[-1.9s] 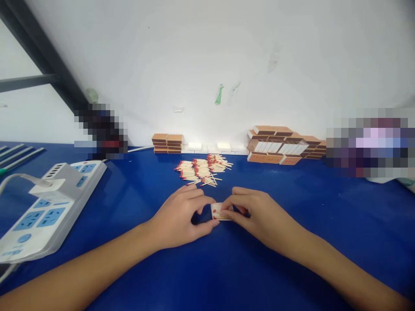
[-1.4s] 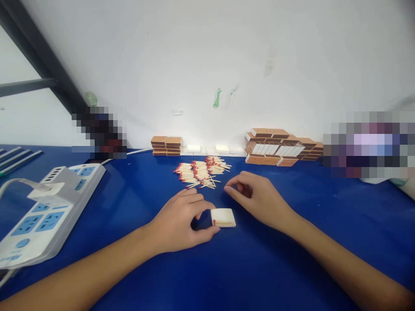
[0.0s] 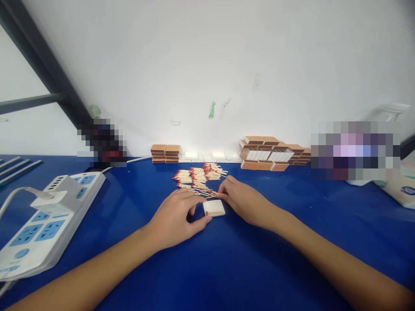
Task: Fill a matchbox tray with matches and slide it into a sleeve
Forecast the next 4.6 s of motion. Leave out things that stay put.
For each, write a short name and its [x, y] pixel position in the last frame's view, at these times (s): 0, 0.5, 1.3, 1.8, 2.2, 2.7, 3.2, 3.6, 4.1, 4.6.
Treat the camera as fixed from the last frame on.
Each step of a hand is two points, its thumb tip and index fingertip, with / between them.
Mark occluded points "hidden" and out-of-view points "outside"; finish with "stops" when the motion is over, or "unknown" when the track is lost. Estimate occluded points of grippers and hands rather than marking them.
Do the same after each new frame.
white matchbox tray: [214, 208] [214, 207] [214, 209] [217, 213] [214, 208] [227, 237] [220, 219] [220, 218] [217, 213] [216, 212]
small bunch of red-tipped matches: [213, 195] [213, 200] [214, 209] hidden hidden hidden hidden hidden hidden hidden
small bunch of red-tipped matches: hidden hidden hidden [218, 196] [218, 196] [210, 201] [214, 198] [215, 199] [217, 200] [217, 201]
left hand: [210, 217]/[207, 209] [209, 216]/[208, 208] [210, 216]/[210, 207] [213, 222]/[213, 210] [210, 215]/[209, 207] [219, 246]/[222, 231] [215, 229]/[214, 217] [215, 228]/[214, 217] [212, 221]/[211, 213] [212, 220]/[210, 211]
right hand: [219, 194]/[221, 198] [218, 200]/[219, 204] [218, 206]/[221, 211] [222, 194]/[225, 198] [223, 194]/[225, 197] [211, 196]/[217, 197] [219, 199]/[224, 201] [222, 200]/[226, 203] stops

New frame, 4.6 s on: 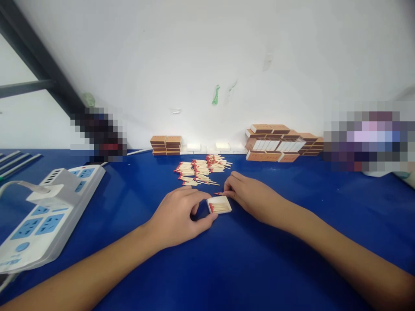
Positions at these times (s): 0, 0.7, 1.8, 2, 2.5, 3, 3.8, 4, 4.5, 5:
white matchbox tray: [219, 205] [219, 205] [192, 164] [186, 161] [196, 168] [219, 205] [221, 208] [219, 208] [217, 202] [217, 202]
small bunch of red-tipped matches: [220, 194] [218, 203] hidden hidden hidden hidden hidden hidden hidden hidden
small bunch of red-tipped matches: hidden hidden [190, 192] [189, 192] [211, 194] [218, 201] hidden hidden hidden hidden
small bunch of red-tipped matches: hidden hidden hidden hidden hidden hidden [216, 165] [214, 165] [218, 167] [216, 198]
left hand: [215, 213]/[213, 204] [214, 211]/[212, 204] [187, 170]/[183, 162] [183, 168]/[180, 161] [192, 177]/[189, 168] [213, 214]/[213, 202] [214, 216]/[216, 204] [213, 215]/[215, 202] [212, 210]/[213, 198] [212, 210]/[212, 200]
right hand: [226, 190]/[227, 194] [220, 198]/[222, 198] [199, 197]/[206, 201] [176, 199]/[190, 193] [220, 194]/[222, 198] [226, 200]/[224, 203] [218, 166]/[222, 163] [213, 168]/[219, 165] [220, 168]/[225, 169] [219, 200]/[222, 200]

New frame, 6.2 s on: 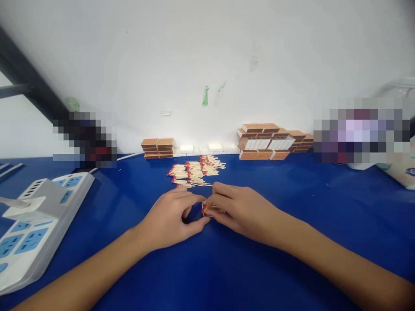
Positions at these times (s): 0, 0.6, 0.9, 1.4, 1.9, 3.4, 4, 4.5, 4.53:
left hand: [207, 216]/[206, 209] [206, 217]/[206, 209] [207, 218]/[206, 209] [207, 218]/[206, 211] [206, 214]/[206, 202] stops
right hand: [209, 210]/[209, 212] [212, 208]/[212, 212] [210, 212]/[212, 212] [209, 209]/[214, 209] [219, 199]/[223, 202] [223, 165]/[223, 162] [222, 167]/[225, 170] stops

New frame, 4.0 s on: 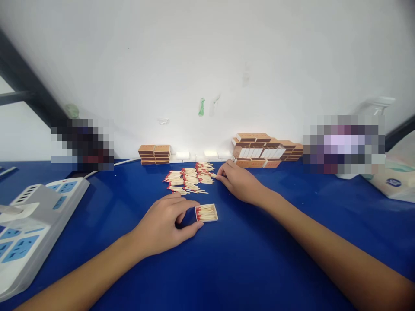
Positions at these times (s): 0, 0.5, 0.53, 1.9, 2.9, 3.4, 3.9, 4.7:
small bunch of red-tipped matches: [211, 175] [211, 176] [210, 176] [204, 204] [204, 207] hidden hidden hidden
right hand: [217, 175]/[220, 177] [218, 177]/[220, 179] [218, 177]/[220, 179] [209, 202]/[211, 205] [209, 208]/[213, 211] [209, 211]/[216, 213] stops

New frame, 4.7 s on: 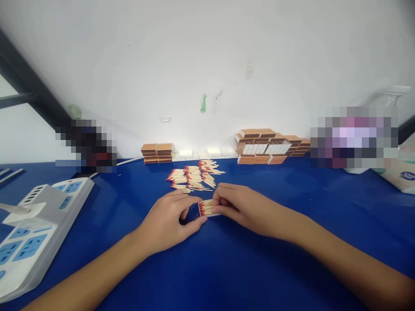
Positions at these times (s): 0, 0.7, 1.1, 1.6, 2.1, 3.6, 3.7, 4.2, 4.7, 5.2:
white matchbox tray: [209, 208] [211, 210] [211, 211] [207, 204] [209, 207] [211, 207] [212, 209] [217, 217] [212, 211] [212, 211]
small bunch of red-tipped matches: hidden [209, 180] [209, 179] [212, 191] [209, 203] hidden hidden hidden hidden hidden
left hand: [205, 217]/[204, 206] [206, 219]/[205, 206] [206, 219]/[206, 207] [203, 212]/[201, 202] [204, 216]/[203, 204] [204, 216]/[205, 203] [206, 217]/[206, 204] [210, 225]/[211, 212] [207, 221]/[207, 209] [207, 220]/[207, 208]
right hand: [214, 208]/[221, 211] [213, 183]/[220, 183] [213, 181]/[220, 185] [219, 191]/[224, 193] [212, 206]/[217, 208] [212, 195]/[223, 201] [210, 192]/[227, 204] [212, 201]/[223, 210] [211, 212]/[216, 214] [212, 206]/[217, 210]

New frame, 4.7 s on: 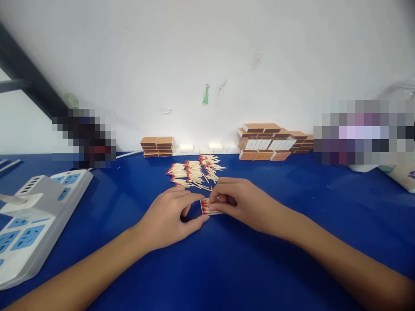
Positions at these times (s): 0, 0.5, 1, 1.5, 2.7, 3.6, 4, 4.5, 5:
white matchbox tray: [211, 206] [211, 206] [211, 205] [211, 206] [217, 216] [212, 208] [215, 215] [209, 203] [209, 204]
red-tipped match: hidden hidden [208, 193] [208, 193] [213, 199] [210, 205] hidden hidden hidden
red-tipped match: hidden hidden hidden hidden hidden hidden [204, 187] [214, 185] [209, 198]
left hand: [206, 216]/[206, 205] [206, 216]/[206, 204] [206, 214]/[206, 202] [205, 215]/[205, 203] [209, 225]/[211, 210] [207, 217]/[206, 207] [209, 225]/[210, 211] [204, 212]/[203, 201] [205, 213]/[202, 202]
right hand: [211, 207]/[216, 210] [212, 202]/[217, 205] [221, 191]/[224, 196] [214, 202]/[219, 207] [211, 190]/[220, 194] [211, 207]/[217, 209] [209, 192]/[213, 190] [223, 184]/[224, 187] [216, 196]/[216, 200]

